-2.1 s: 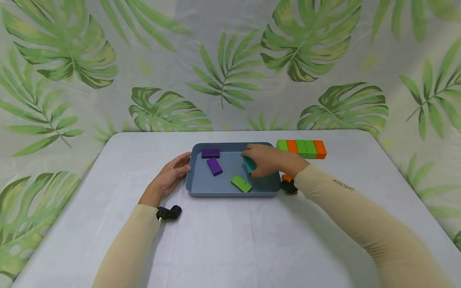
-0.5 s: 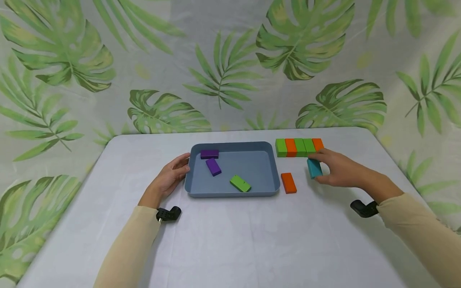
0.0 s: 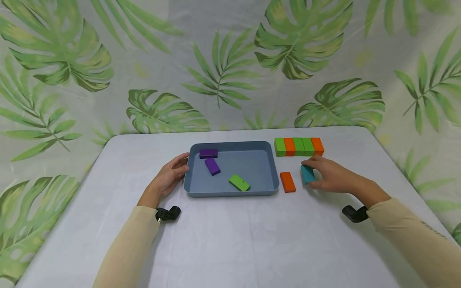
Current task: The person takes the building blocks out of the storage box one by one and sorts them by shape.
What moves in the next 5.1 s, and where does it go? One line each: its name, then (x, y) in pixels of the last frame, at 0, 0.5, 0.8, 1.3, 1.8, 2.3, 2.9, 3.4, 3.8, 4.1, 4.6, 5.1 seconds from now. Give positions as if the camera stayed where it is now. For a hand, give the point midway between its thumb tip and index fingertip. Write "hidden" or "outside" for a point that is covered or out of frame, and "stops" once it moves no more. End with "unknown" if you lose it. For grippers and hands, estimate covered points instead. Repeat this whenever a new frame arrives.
teal rectangular block: (308, 174) (301, 177) (299, 179) stops
right hand: (306, 173) (301, 176) (299, 177) (297, 179) (296, 180) (297, 175) (270, 161) (249, 168) (239, 180) stops

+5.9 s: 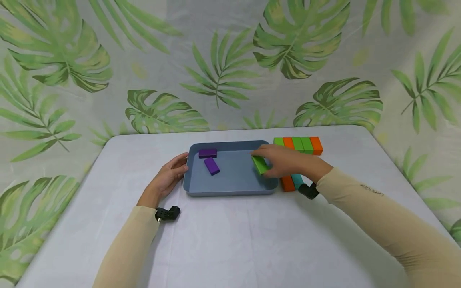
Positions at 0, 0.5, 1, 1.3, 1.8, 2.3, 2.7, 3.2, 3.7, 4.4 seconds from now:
flat green rectangular block: (260, 165) (296, 156) (313, 168) (311, 176) (307, 177) stops
right hand: (260, 165) (294, 157) (312, 167) (309, 175) (305, 177) (305, 180) (302, 177) (282, 162) (253, 159) (224, 160)

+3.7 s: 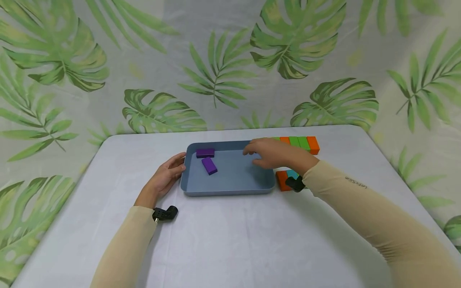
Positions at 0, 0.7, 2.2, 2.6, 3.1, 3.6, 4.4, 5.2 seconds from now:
purple rectangular block: (209, 166) (209, 166) (211, 171) (214, 168) (239, 159) (286, 159) (321, 172) (315, 175)
right hand: (251, 159) (222, 159) (212, 171) (215, 167) (240, 159) (286, 158) (321, 171) (314, 175)

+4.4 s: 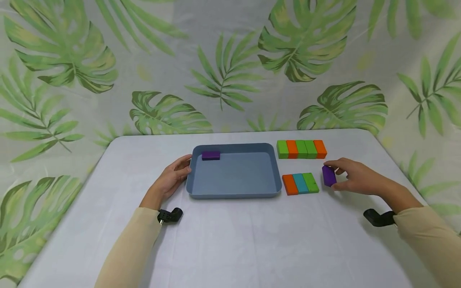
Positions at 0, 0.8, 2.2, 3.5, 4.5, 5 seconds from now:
purple rectangular block: (211, 155) (211, 155) (211, 155) (211, 155) (217, 159) (222, 162)
right hand: (328, 176) (322, 179) (287, 154) (220, 154) (222, 161) (225, 161)

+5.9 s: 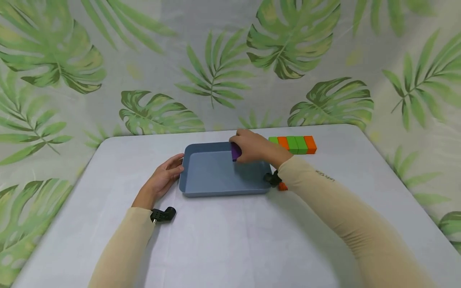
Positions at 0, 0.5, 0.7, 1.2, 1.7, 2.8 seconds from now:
purple rectangular block: (236, 151) (277, 155) (297, 158) (331, 168) (323, 175) (321, 176)
right hand: (236, 152) (276, 155) (296, 158) (330, 168) (323, 175) (329, 164)

